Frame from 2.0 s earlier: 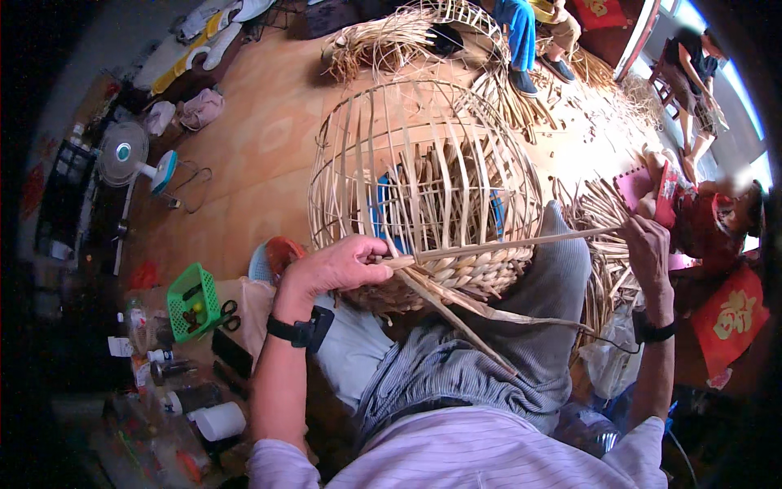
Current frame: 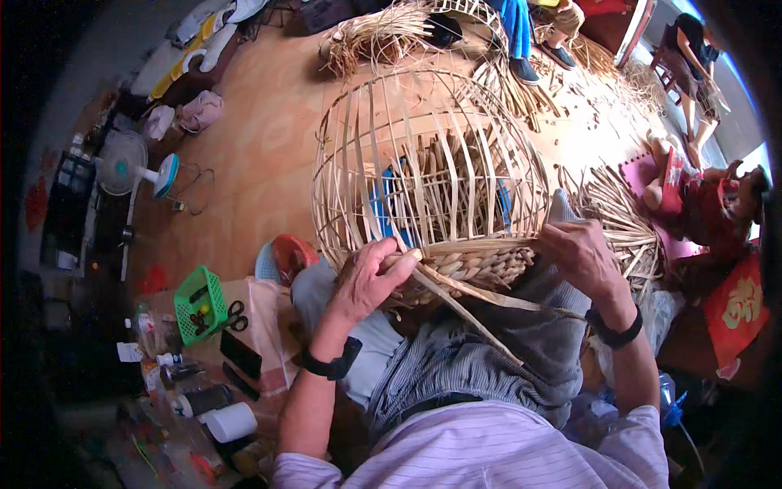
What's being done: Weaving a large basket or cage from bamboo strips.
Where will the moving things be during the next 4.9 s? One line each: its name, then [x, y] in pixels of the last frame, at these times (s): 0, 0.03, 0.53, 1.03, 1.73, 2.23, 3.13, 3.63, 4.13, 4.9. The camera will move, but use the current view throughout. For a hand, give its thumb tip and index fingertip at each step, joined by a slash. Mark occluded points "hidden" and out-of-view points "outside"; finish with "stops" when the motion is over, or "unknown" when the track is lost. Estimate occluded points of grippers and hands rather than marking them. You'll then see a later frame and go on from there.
tan weaving strips: [477, 244] [476, 246] [480, 241] [478, 239] [458, 275] [463, 266] [470, 280] [476, 273] [484, 238] [511, 173]
left hand: [417, 261]/[396, 266] [417, 260]/[396, 266] [414, 262]/[400, 256] [385, 245]/[390, 238] [399, 252]/[394, 253] [361, 246]/[373, 223] [401, 276]/[388, 252] [414, 276]/[418, 236] [431, 261]/[428, 239] [457, 269]/[433, 228]
right hand: [543, 249]/[550, 245] [543, 249]/[554, 245] [563, 234]/[578, 231] [532, 248]/[544, 227] [497, 287]/[498, 280] [495, 275]/[509, 274] [534, 294]/[537, 316] [542, 276]/[528, 302] [490, 288]/[481, 265] [436, 186]/[442, 195]

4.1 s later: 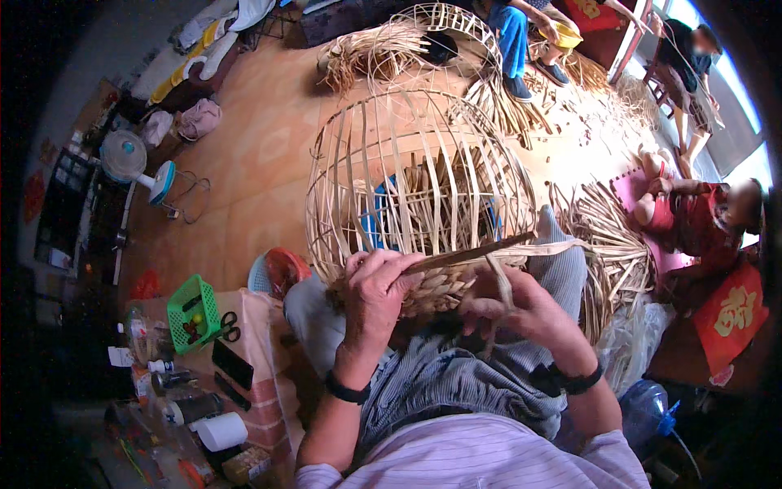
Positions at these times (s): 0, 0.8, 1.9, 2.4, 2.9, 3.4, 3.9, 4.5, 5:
large round bamboo basket frame: [422, 202] [417, 203] [402, 209] [418, 205] [425, 204] [427, 201] [427, 202] [419, 203] [417, 202]
tan weaving strips: [470, 254] [498, 191] [450, 229] [453, 268] [461, 278] [470, 283] [482, 266] [477, 321] [507, 269]
left hand: [419, 276]/[416, 255] [445, 284]/[422, 244] [454, 279]/[435, 240] [436, 288]/[425, 254] [420, 269]/[410, 254] [405, 272]/[412, 249] [419, 264]/[430, 247] [419, 264]/[435, 251] [428, 277]/[438, 254]
right hand: [476, 303]/[468, 281] [424, 203]/[431, 212] [513, 214]/[514, 194] [490, 305]/[491, 294] [478, 306]/[477, 314] [506, 307]/[496, 323] [519, 291]/[517, 270] [526, 386]/[528, 393] [493, 294]/[483, 275]

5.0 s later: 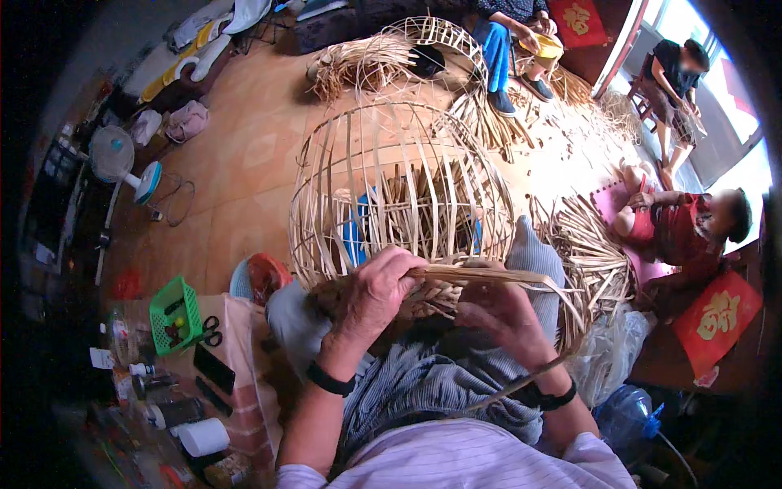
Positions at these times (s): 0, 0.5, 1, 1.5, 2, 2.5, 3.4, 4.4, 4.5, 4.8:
large round bamboo basket frame: [402, 210] [396, 213] [393, 217] [392, 212] [399, 212] [404, 212] [401, 213] [419, 212] stops
tan weaving strips: [489, 276] [485, 185] [420, 267] [425, 252] [443, 252] [444, 256] [436, 253] [464, 263] [478, 270] [486, 283]
left hand: [411, 284]/[422, 261] [425, 279]/[425, 246] [427, 281]/[423, 255] [438, 295]/[434, 257] [435, 296]/[433, 258] [399, 291]/[402, 256] [335, 287]/[354, 261] [421, 266]/[433, 250] stops
right hand: [475, 300]/[466, 282] [437, 200]/[436, 206] [430, 238]/[436, 226] [455, 251]/[457, 224] [475, 266]/[484, 247] [487, 310]/[489, 293] [460, 284]/[468, 285] [502, 285]/[483, 302] [548, 288]/[517, 305] [588, 313]/[561, 312]

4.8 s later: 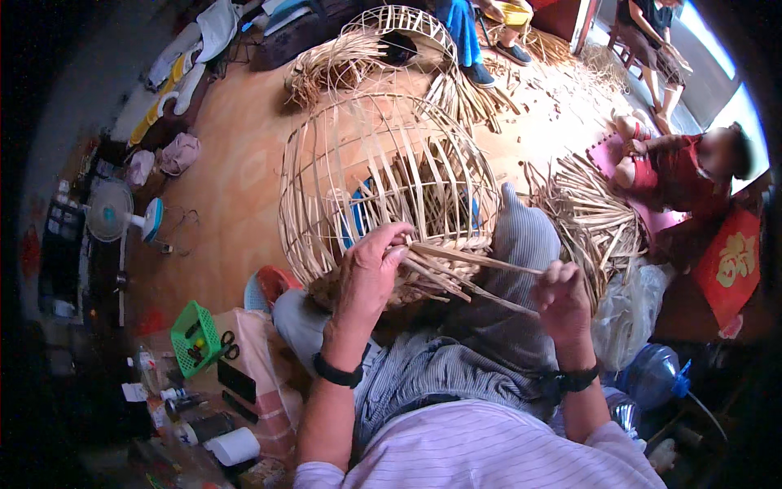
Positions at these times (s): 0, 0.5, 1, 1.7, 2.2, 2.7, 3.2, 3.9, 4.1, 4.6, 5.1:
tan weaving strips: [470, 259] [452, 261] [442, 257] [423, 225] [419, 220] [426, 235] [441, 242] [448, 247] [447, 249] [469, 263] [457, 290]
left hand: [403, 250]/[409, 230] [402, 251]/[411, 241] [413, 268]/[417, 243] [410, 250]/[405, 236] [409, 251]/[402, 235] [407, 253]/[405, 239] [405, 255]/[408, 230] [415, 254]/[408, 235] [410, 249]/[405, 236] [402, 247]/[402, 244] [401, 242]/[406, 238]
right hand: [587, 275]/[557, 278] [464, 304]/[473, 273] [482, 256]/[468, 292] [430, 298]/[438, 285] [436, 263]/[443, 249] [422, 260]/[430, 249] [409, 259]/[413, 244] [427, 256]/[433, 248] [428, 256]/[430, 247] [427, 266]/[424, 248] [422, 268]/[422, 253]

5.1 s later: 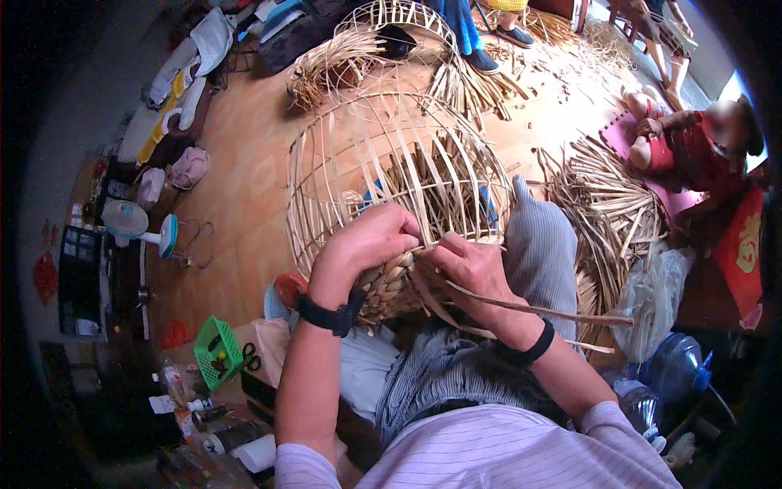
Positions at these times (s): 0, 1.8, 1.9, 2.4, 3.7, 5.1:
tan weaving strips: [470, 293] [426, 290] [423, 285] [424, 284] [444, 218] [464, 212]
left hand: [410, 247]/[416, 242] [402, 236]/[401, 219] [406, 242]/[411, 216] [409, 240]/[412, 210] [419, 238]/[421, 221] [424, 229]/[422, 216]
right hand: [433, 274]/[431, 258] [438, 238]/[432, 221] [437, 231]/[435, 218] [443, 214]/[440, 208] [448, 216]/[450, 201] [499, 180]/[493, 169]

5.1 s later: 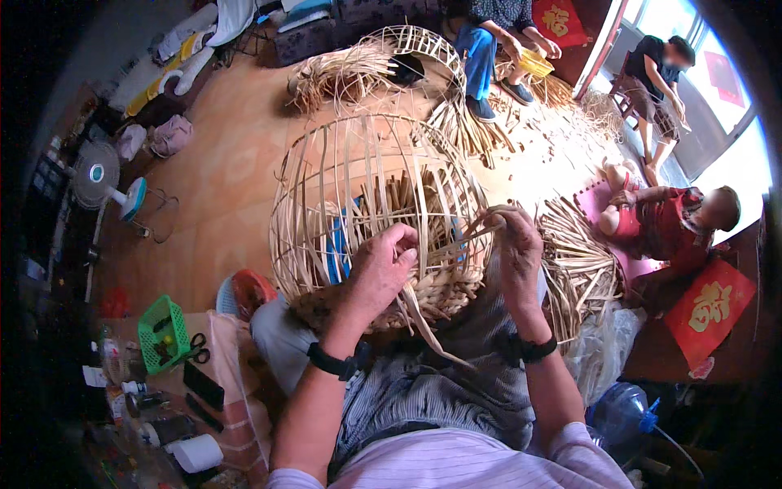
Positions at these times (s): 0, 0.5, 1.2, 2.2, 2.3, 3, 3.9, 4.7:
large round bamboo basket frame: [381, 222] [388, 221] [394, 226] [390, 224] [389, 222] [356, 223] [353, 218] [380, 221]
tan weaving strips: [452, 244] [448, 235] [419, 274] [409, 312] [410, 312] [441, 266] [410, 276] [386, 297]
left hand: [411, 253]/[410, 241] [406, 258]/[403, 252] [412, 261]/[404, 265] [418, 258]/[394, 275] [421, 257]/[397, 275] [432, 258]/[422, 264] [406, 255]/[390, 271] [385, 251]/[365, 269]
right hand: [491, 222]/[487, 211] [442, 282]/[432, 251] [435, 285]/[430, 264] [435, 294]/[431, 267] [434, 293]/[432, 267] [448, 294]/[448, 276] [411, 291]/[412, 288] [396, 305]/[396, 305]

